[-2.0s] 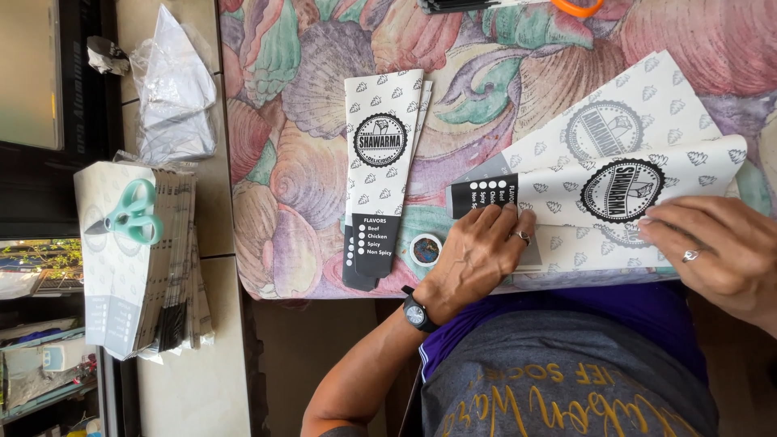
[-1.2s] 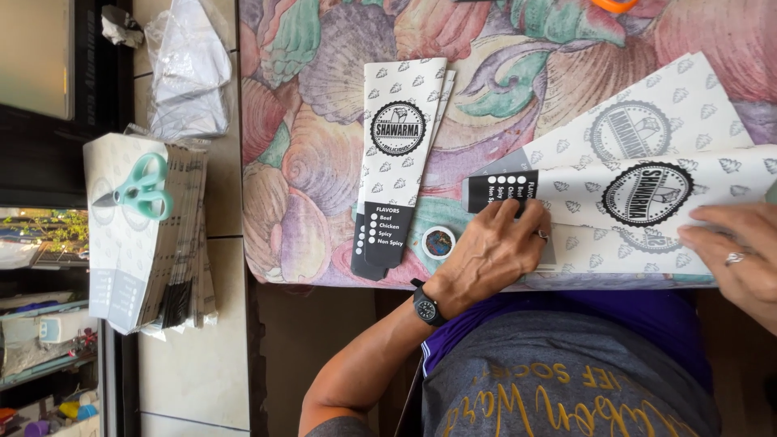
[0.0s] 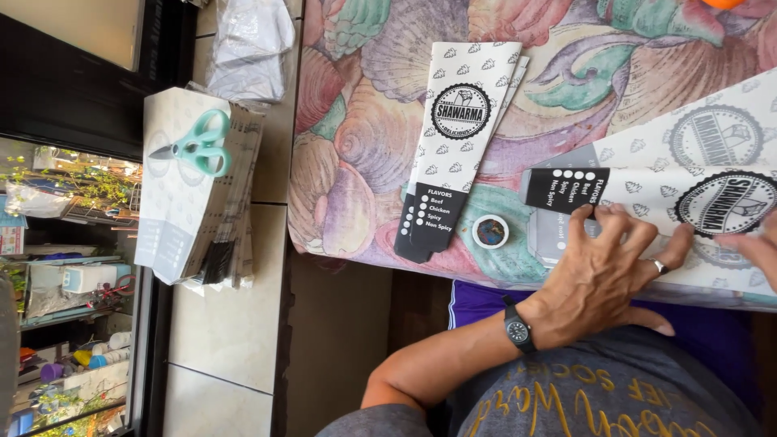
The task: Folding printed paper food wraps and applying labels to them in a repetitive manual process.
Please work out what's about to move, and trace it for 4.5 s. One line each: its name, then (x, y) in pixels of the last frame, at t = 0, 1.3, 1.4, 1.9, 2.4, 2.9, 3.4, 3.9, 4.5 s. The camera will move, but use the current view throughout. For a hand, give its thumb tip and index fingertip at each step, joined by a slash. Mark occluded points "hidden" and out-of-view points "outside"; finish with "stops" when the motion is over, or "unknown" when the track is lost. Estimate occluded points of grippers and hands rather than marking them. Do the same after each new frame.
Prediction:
folded shawarma paper wrapper: (692, 200) (675, 205) (693, 201) (721, 200) (694, 203) (691, 206) (689, 207) (691, 204) (733, 192)
small round white jar with dark top: (490, 231) (656, 163) (774, 149) (524, 189) (750, 182) outside outside (759, 187) (589, 195)
left hand: (674, 337)/(685, 225) (617, 262)/(684, 236) (616, 260)/(684, 235) (617, 274)/(652, 257) (604, 265)/(683, 236) (596, 264)/(677, 237) (599, 257)/(678, 236) (596, 260)/(679, 237) (609, 271)/(665, 253)

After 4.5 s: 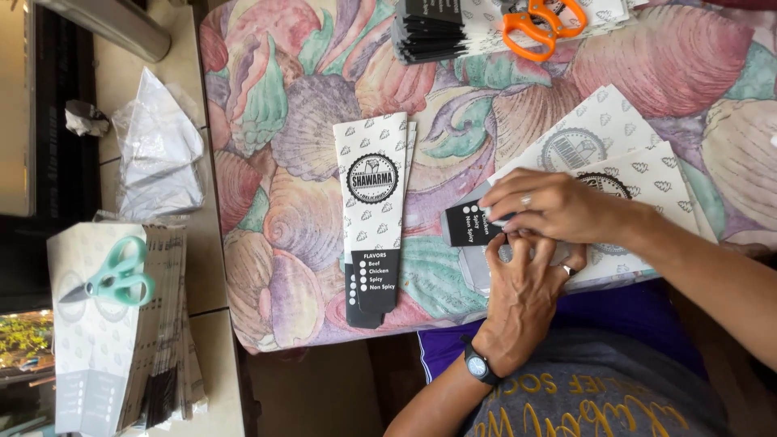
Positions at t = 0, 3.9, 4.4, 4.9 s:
folded shawarma paper wrapper: (601, 185) (378, 210) stops
printed shawarma paper wrapper: (580, 140) (608, 202) (604, 185) (587, 201)
unfolded shawarma wrapper sheets: hidden (604, 211) (603, 199) (584, 212)
left hand: (542, 273)/(576, 245) (478, 241)/(468, 238) (473, 236)/(463, 242) (546, 286)/(545, 286)

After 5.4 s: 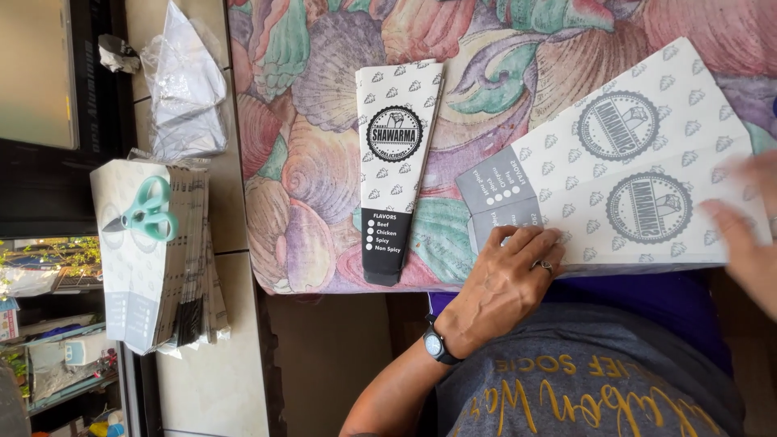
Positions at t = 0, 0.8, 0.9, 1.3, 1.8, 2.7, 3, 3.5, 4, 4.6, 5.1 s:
left hand: (560, 260)/(551, 260) (558, 255)/(558, 249) (565, 257)/(560, 246) (568, 257)/(559, 249) (578, 258)/(557, 247) (554, 249)/(563, 248) (538, 262)/(550, 252) (498, 256)/(495, 256) (503, 258)/(499, 256) (502, 256)/(490, 254) (500, 253)/(488, 258)
right hand: (710, 203)/(726, 173) (611, 260)/(615, 248) (612, 257)/(614, 249) (615, 254)/(617, 249) (619, 249)/(616, 247) (590, 252)/(594, 247) (583, 241)/(593, 257) (580, 250)/(582, 257) (578, 254)/(587, 258) (574, 252)/(576, 249) (577, 251)/(577, 250)

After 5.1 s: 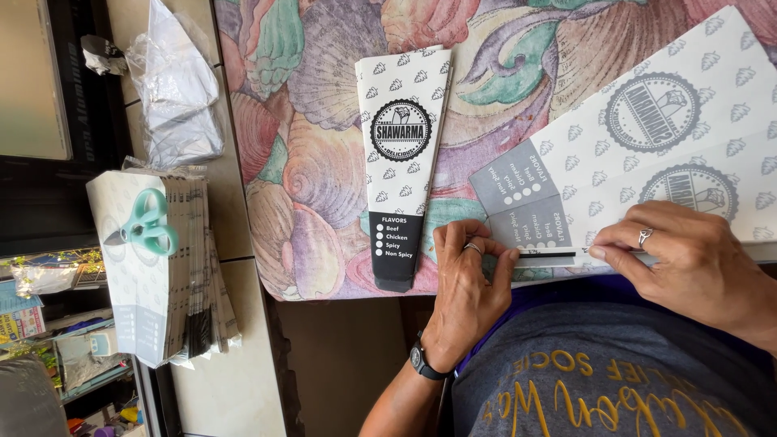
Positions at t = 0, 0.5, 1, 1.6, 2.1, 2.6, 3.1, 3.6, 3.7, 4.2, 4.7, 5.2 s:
printed shawarma paper wrapper: (653, 161) (657, 160) (657, 161) (660, 161) (655, 160) (658, 161) (626, 164) (624, 156) (623, 160) (643, 161) stops
left hand: (513, 251)/(500, 255) (512, 250)/(501, 256) (492, 251)/(536, 245) (547, 294)/(570, 256) (563, 311)/(577, 254) (550, 276)/(618, 249) (578, 285)/(609, 245) (543, 274)/(614, 239) (538, 259)/(618, 243) (554, 272)/(632, 244) (515, 266)/(634, 250) (520, 269)/(625, 249)
right hand: (597, 245)/(598, 244) (600, 243)/(603, 242) (600, 245)/(605, 246) (603, 240)/(632, 243) (660, 251)/(660, 239) (646, 238)/(651, 236) (654, 238)/(674, 243) (643, 235)/(677, 235) (657, 236)/(686, 238) (675, 233)/(703, 234) (712, 233)/(721, 239) (739, 231)/(757, 235)

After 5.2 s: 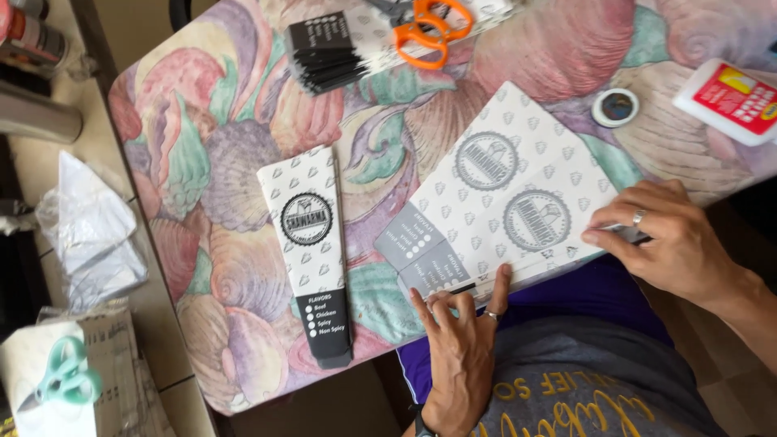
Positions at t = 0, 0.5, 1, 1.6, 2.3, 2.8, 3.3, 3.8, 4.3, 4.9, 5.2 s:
small round white jar with dark top: (616, 107) (616, 107) (621, 106) (610, 227) (557, 253) (557, 255) (480, 283) (457, 291) (489, 290) (419, 308) (384, 317)
left hand: (442, 310)/(506, 269) (448, 315)/(508, 271) (454, 312)/(513, 268) (449, 314)/(505, 269) (457, 315)/(505, 268) (459, 316)/(507, 268) (474, 305)/(466, 285) (473, 301)/(470, 282) (505, 304)/(482, 285) (485, 305)/(473, 293) (410, 316)/(396, 301)
right hand: (582, 231)/(594, 231) (629, 217)/(619, 210) (606, 121)/(625, 104) (607, 251)/(602, 230) (562, 272)/(555, 251) (563, 274)/(557, 253) (489, 303)/(479, 277) (463, 312)/(441, 271) (497, 286)/(494, 276) (506, 282)/(505, 281) (508, 283)/(507, 278)

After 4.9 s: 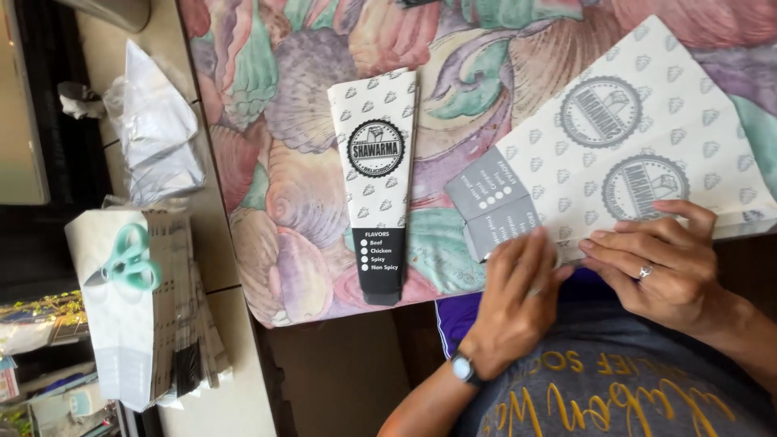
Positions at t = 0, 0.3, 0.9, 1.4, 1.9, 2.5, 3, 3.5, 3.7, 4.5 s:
printed shawarma paper wrapper: (607, 158) (612, 160) (606, 160) (605, 159) (602, 124) (612, 138) (612, 140) (611, 167) (612, 170) (604, 171)
small round white jar with dark top: (490, 255) (451, 258) (427, 260) stops
left hand: (555, 268)/(547, 253) (466, 265)/(457, 246) (482, 255)/(494, 268) (539, 273)/(548, 257) (560, 268)/(545, 247) (578, 250)/(536, 215) (578, 247)/(537, 220) (570, 245)/(536, 221) (560, 242)/(533, 221) (498, 227)/(510, 206)
right hand: (582, 249)/(582, 247) (584, 251)/(585, 245) (586, 237)/(579, 235) (580, 236)/(584, 240) (579, 202)/(581, 202) (579, 78)/(552, 67) (569, 74)/(574, 71) (582, 209)/(579, 191) (582, 216)/(576, 199) (603, 215)/(597, 209)

